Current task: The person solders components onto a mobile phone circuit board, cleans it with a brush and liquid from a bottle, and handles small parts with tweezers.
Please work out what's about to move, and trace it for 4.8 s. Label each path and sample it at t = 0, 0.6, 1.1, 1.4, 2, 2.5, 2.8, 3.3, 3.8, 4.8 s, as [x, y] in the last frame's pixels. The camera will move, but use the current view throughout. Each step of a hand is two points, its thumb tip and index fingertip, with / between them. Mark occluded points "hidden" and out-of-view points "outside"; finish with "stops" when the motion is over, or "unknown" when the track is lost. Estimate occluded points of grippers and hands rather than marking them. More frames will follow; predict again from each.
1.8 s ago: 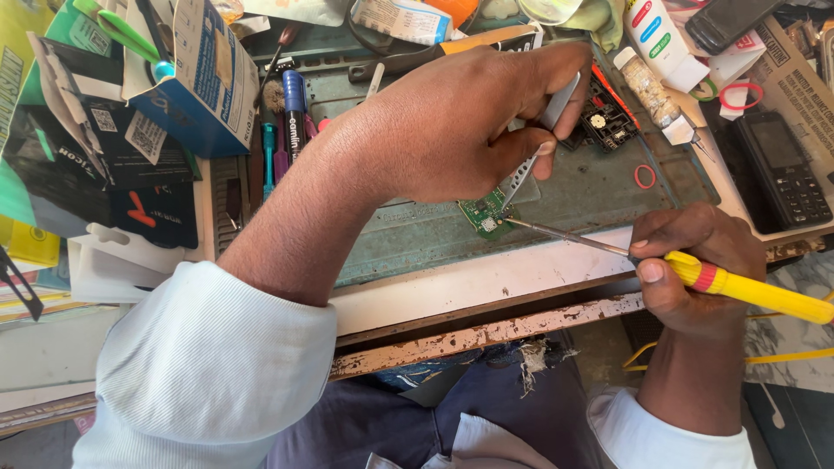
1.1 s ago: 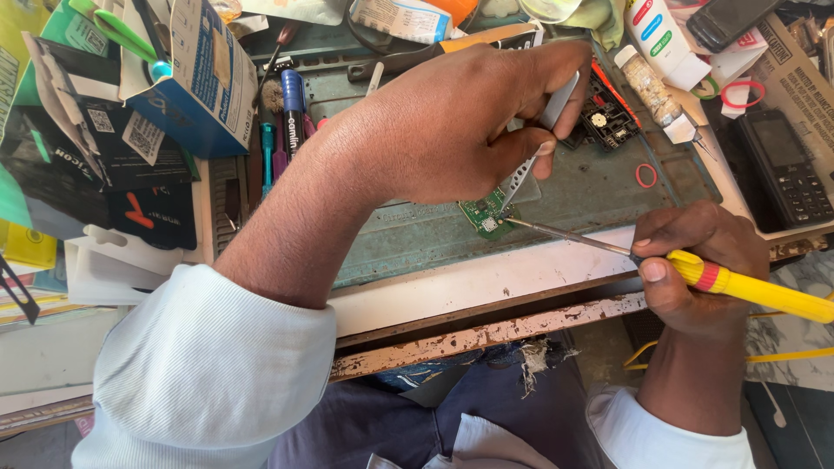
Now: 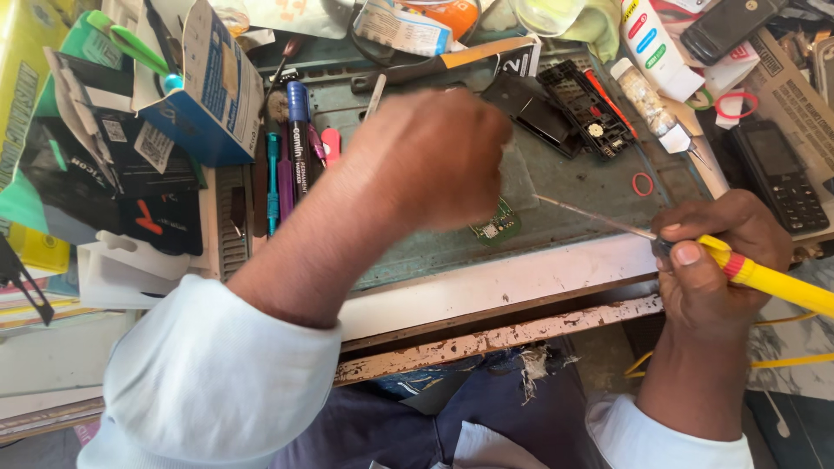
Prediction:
yellow soldering iron: [730, 264] [745, 255] [743, 251] [753, 230] [729, 222] [717, 229] [697, 226] [679, 226] [679, 226] [693, 228]
metal tweezers: hidden [531, 187] [494, 154] [485, 156] [488, 149] [485, 153] [469, 137] stops
green phone circuit board: [494, 221] [513, 214] [528, 207] [522, 206] [522, 204] [516, 206] stops
left hand: [489, 170]/[477, 157] [499, 205]/[505, 194] [494, 242]/[471, 172] [465, 213]/[497, 172] [450, 204]/[474, 172] [458, 215]/[477, 155] [456, 218]/[458, 167] [450, 218]/[447, 175] stops
right hand: [681, 245]/[690, 230] [707, 223]/[703, 222] [705, 220]/[708, 223] [711, 211]/[735, 195] [689, 215]/[719, 191] [682, 218]/[682, 211] [663, 217]/[660, 209] [644, 217]/[646, 208] [642, 218]/[645, 207] [657, 219]/[654, 207]

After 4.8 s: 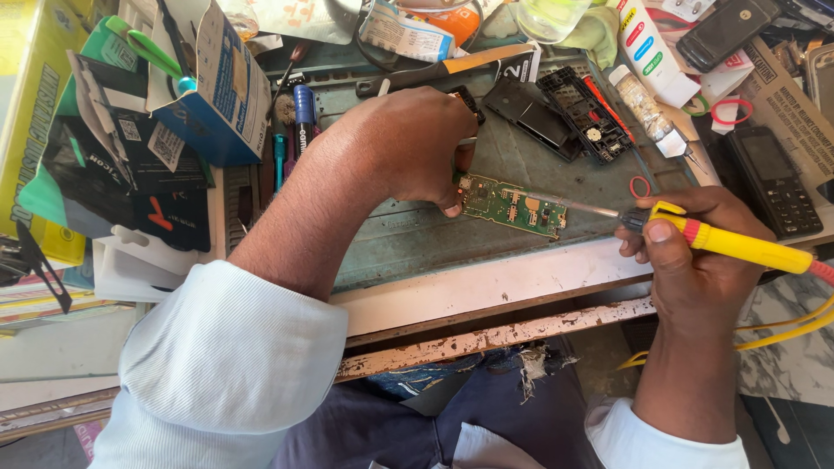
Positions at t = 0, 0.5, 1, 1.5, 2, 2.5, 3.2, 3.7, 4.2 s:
yellow soldering iron: [688, 231] [688, 229] [686, 233] [684, 238] [670, 223] [665, 228] [663, 232] [655, 254] [631, 261]
metal tweezers: [467, 141] [467, 141] [464, 148] [455, 153] [460, 154] [460, 155] [458, 155] [491, 92] [468, 126]
left hand: [452, 219]/[450, 175] [453, 219]/[449, 175] [451, 219]/[450, 172] [447, 219]/[434, 170] [447, 218]/[440, 169] [447, 220]/[442, 173] [445, 218]/[439, 176] [484, 104]/[473, 124] [497, 75]/[495, 42]
right hand: [653, 221]/[650, 210] [655, 216]/[654, 210] [653, 218]/[650, 213] [652, 220]/[646, 218] [634, 215]/[636, 203] [632, 215]/[630, 208] [629, 217]/[630, 210] [614, 254]/[628, 225] [586, 261]/[603, 229]

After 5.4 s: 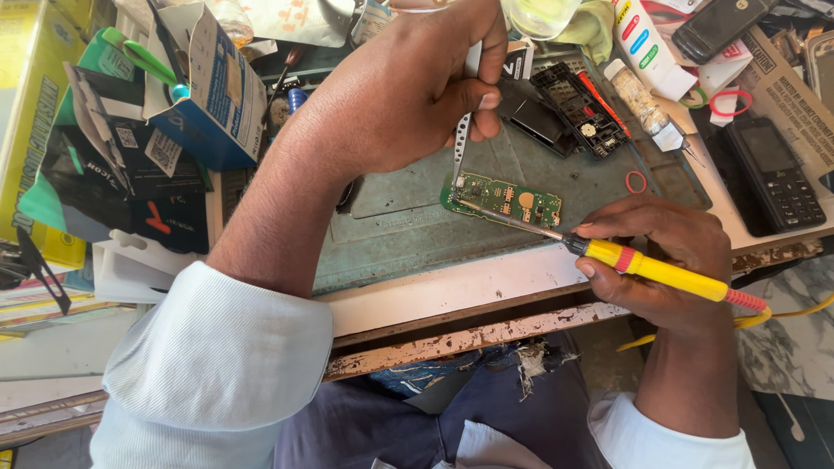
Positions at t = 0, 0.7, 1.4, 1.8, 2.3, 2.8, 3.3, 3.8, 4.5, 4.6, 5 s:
left hand: [490, 83]/[484, 70] [496, 104]/[486, 87] [502, 101]/[494, 87] [502, 99]/[495, 88] [500, 103]/[493, 88] stops
right hand: [579, 262]/[592, 227] [581, 268]/[587, 229] [588, 272]/[590, 232] [590, 274]/[590, 231] [594, 272]/[591, 231] [584, 259]/[593, 225] [578, 265]/[587, 224] [588, 262]/[593, 225] [582, 260]/[588, 222] stops

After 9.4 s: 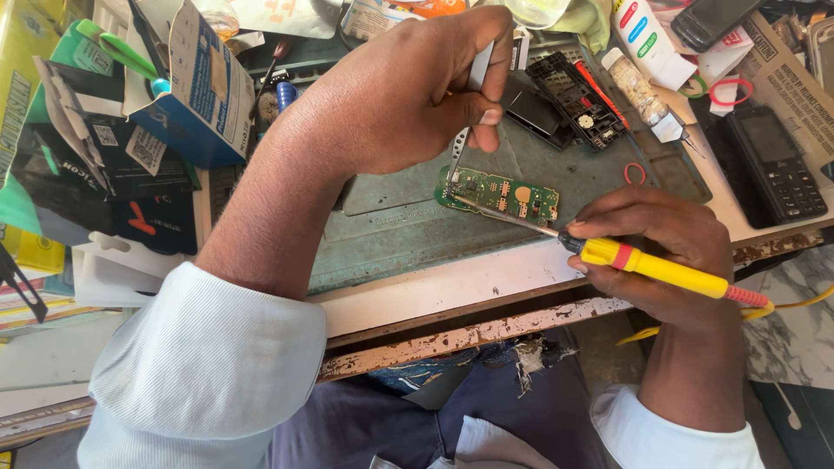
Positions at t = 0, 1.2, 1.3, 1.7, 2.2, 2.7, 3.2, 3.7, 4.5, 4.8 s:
right hand: [575, 267]/[582, 222] [580, 279]/[578, 234] [583, 279]/[580, 233] [581, 271]/[583, 227] [576, 264]/[584, 225] [588, 255]/[597, 220] [574, 265]/[583, 226] [570, 264]/[580, 225] stops

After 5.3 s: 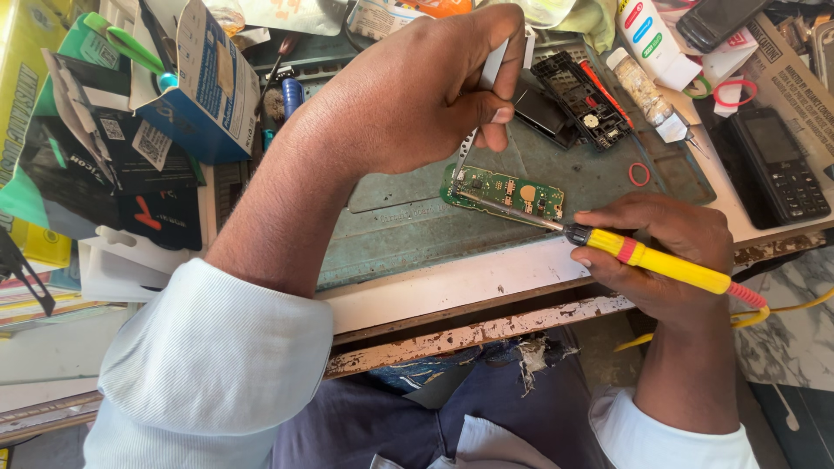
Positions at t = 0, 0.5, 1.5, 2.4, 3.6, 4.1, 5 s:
yellow soldering iron: [624, 249] [627, 245] [631, 248] [777, 239] [768, 259] [789, 243] [750, 219]
right hand: [575, 255]/[590, 214] [579, 250]/[591, 211] [583, 259]/[595, 217] [732, 224]/[778, 212] [774, 287]/[791, 284] [794, 275]/[809, 267] [788, 273]/[756, 270]

